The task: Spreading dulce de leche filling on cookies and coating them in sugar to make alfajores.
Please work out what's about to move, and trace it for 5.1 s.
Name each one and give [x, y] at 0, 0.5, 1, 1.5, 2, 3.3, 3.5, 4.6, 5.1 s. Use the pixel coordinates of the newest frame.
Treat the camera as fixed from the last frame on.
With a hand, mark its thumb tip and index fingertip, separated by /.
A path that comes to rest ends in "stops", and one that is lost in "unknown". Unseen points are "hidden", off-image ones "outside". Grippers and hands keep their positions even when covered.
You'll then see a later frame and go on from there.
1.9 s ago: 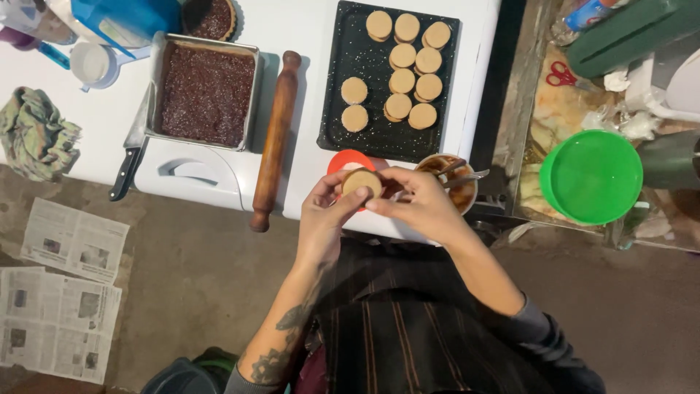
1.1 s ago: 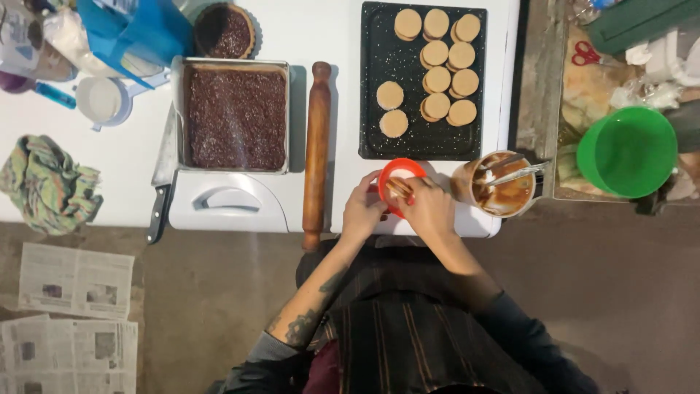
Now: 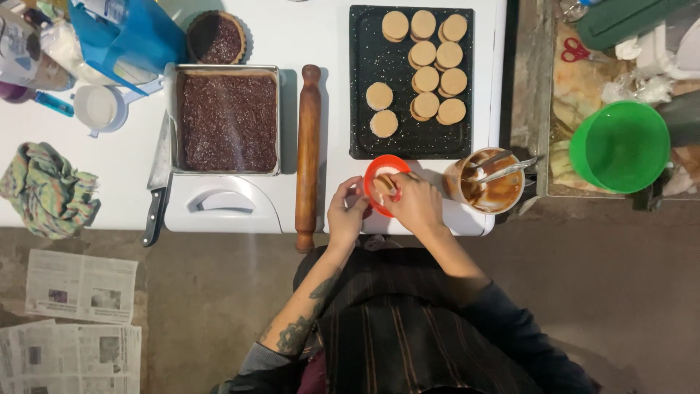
right hand: [385, 196]/[391, 179] [383, 195]/[389, 178] [383, 200]/[389, 183] [383, 199]/[392, 182] [385, 200]/[392, 185] [388, 190]/[398, 175] [387, 191]/[396, 175] [382, 189]/[388, 176] [405, 181]/[404, 180]

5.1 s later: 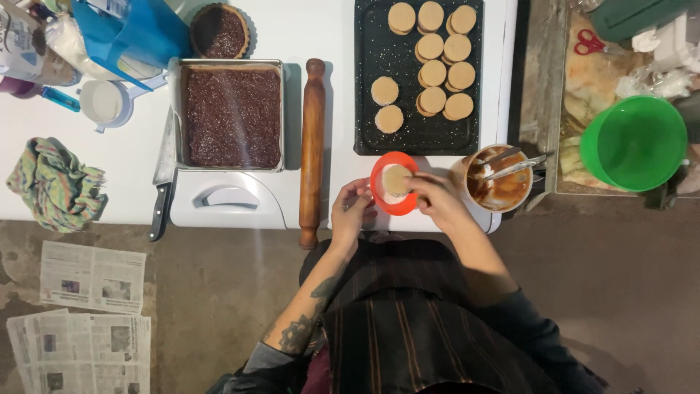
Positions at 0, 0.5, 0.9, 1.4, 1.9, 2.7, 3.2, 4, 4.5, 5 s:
round filled sandwich cookie: [396, 180] [403, 178] [411, 195] [396, 75] [384, 80] [388, 67] stops
round filled sandwich cookie: [401, 17] [401, 17] [401, 17] [401, 17] [401, 17] [401, 17] [401, 17] [401, 17] [407, 23] [400, 33]
left hand: [367, 193]/[366, 182] [367, 196]/[364, 186] [363, 192]/[359, 181] [359, 172]/[355, 159] [359, 166]/[355, 154] [358, 163]/[355, 151] [358, 161]/[355, 150] [357, 157]/[354, 149] [351, 154]/[349, 147] [351, 152]/[350, 147]
right hand: [408, 180]/[407, 178] [421, 179]/[415, 171] [416, 198]/[416, 188] [400, 75]/[407, 72] [384, 79]/[395, 79] [388, 109]/[405, 94] [376, 111]/[401, 104] [386, 140]/[407, 139] [415, 28]/[424, 13] [395, 53]/[418, 24]

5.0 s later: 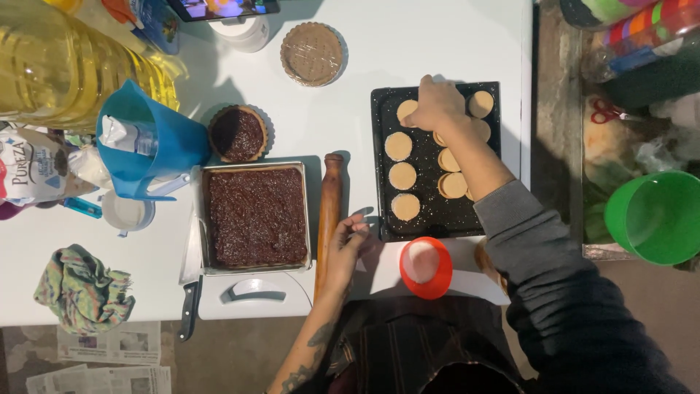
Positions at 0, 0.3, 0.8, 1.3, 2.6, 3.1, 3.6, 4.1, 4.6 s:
round filled sandwich cookie: [410, 113] [410, 116] [425, 137] [440, 278] [448, 299] [446, 293] [449, 288] [471, 328] outside
metal spoon: hidden hidden hidden hidden [539, 264] [526, 272] [563, 258] [566, 293] outside
left hand: [364, 229]/[362, 219] [365, 229]/[364, 219] [381, 227]/[378, 210] [437, 286]/[435, 262] [455, 309]/[448, 288] [452, 304]/[442, 283] [457, 300]/[451, 280] [490, 349]/[465, 317] outside
right hand: [405, 124]/[428, 94] [406, 124]/[419, 114] [422, 139]/[427, 133] [444, 285]/[441, 267] [544, 264]/[552, 254] [524, 275]/[531, 272] [605, 266]/[596, 260] [561, 334]/[549, 325] outside

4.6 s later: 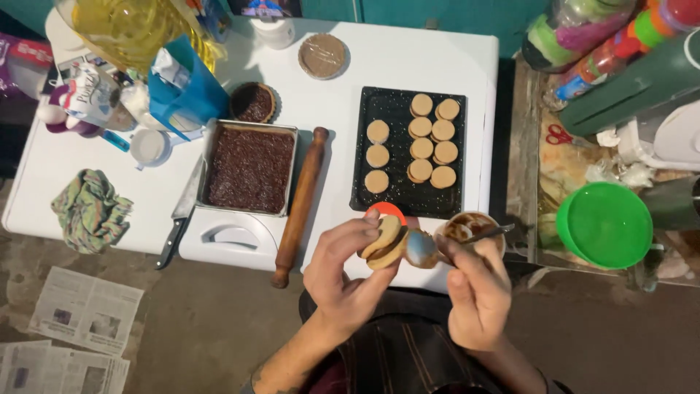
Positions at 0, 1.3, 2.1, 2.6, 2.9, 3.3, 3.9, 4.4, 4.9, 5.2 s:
round filled sandwich cookie: [384, 242] [387, 245] [387, 268] [387, 262] [385, 261] [384, 258] [380, 271] [379, 268] stops
metal spoon: [433, 253] [416, 283] [423, 285] [429, 279] [453, 255] [432, 286] [418, 286] [461, 284] [437, 289] [432, 266]
left hand: [396, 253]/[369, 230] [397, 258]/[369, 241] [398, 287]/[365, 270] [398, 280]/[370, 266] [397, 275]/[365, 261] [387, 271]/[364, 263] [394, 290]/[358, 271] [383, 285]/[351, 270] [378, 283]/[379, 282] [378, 280]/[366, 278]
right hand: [450, 268]/[444, 239] [457, 295]/[460, 283] [455, 298]/[452, 278] [461, 293]/[460, 271] [473, 288]/[475, 266] [458, 292]/[464, 279] [455, 302]/[444, 278] [500, 300]/[496, 275] [468, 307]/[476, 292] [464, 295]/[463, 271]

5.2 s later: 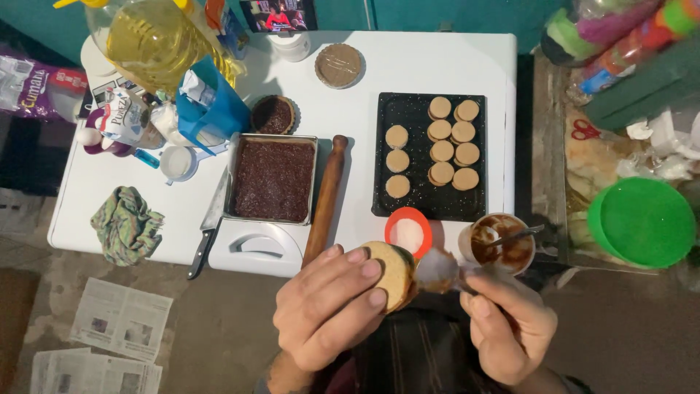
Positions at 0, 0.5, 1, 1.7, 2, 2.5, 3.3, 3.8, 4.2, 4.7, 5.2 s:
round filled sandwich cookie: [388, 277] [390, 278] [391, 257] [385, 251] [376, 254] [382, 245] [387, 244] [386, 249] [394, 251] [394, 271] [385, 271]
metal spoon: [448, 275] [441, 270] [428, 286] [431, 255] [426, 243] [426, 246] [444, 267] [419, 279] [404, 293] [446, 264] [441, 281]
left hand: [391, 290]/[377, 290] [403, 295]/[369, 284] [402, 282]/[360, 262] [392, 276]/[342, 249] [385, 276]/[324, 256] [398, 261]/[349, 221] [399, 266]/[343, 249] [398, 274]/[338, 246] [402, 269]/[347, 252] [412, 291]/[344, 277] [398, 288]/[325, 275]
right hand: [483, 304]/[480, 279] [478, 288]/[470, 265] [472, 298]/[467, 283] [467, 281]/[461, 256] [461, 272]/[448, 249] [466, 274]/[456, 251] [483, 290]/[482, 264] [463, 295]/[457, 271] [455, 309]/[440, 297] [491, 287]/[482, 262] [485, 302]/[480, 280]

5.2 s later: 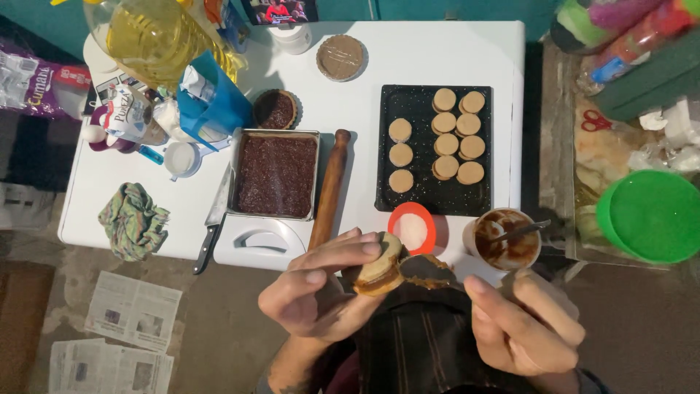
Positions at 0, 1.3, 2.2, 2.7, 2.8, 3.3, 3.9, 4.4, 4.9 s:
round filled sandwich cookie: [380, 266] [375, 270] [379, 245] [363, 238] [364, 240] [376, 239] [371, 228] [377, 230] [376, 236]
metal spoon: [439, 276] [434, 266] [434, 259] [417, 263] [427, 269] [425, 213] [413, 248] [421, 261] [424, 254]
left hand: [394, 283]/[317, 270] [383, 286]/[318, 244] [382, 269]/[351, 206] [353, 257]/[349, 210] [351, 256]/[352, 210] [353, 244]/[376, 217] [347, 233]/[370, 214] [356, 232]/[379, 223] [361, 234]/[379, 219]
right hand: [484, 298]/[478, 275] [477, 290]/[466, 269] [476, 281]/[463, 262] [459, 284]/[443, 265] [463, 290]/[449, 265] [462, 235]/[449, 227] [446, 258]/[444, 240] [450, 255]/[447, 244] [452, 253]/[447, 239]

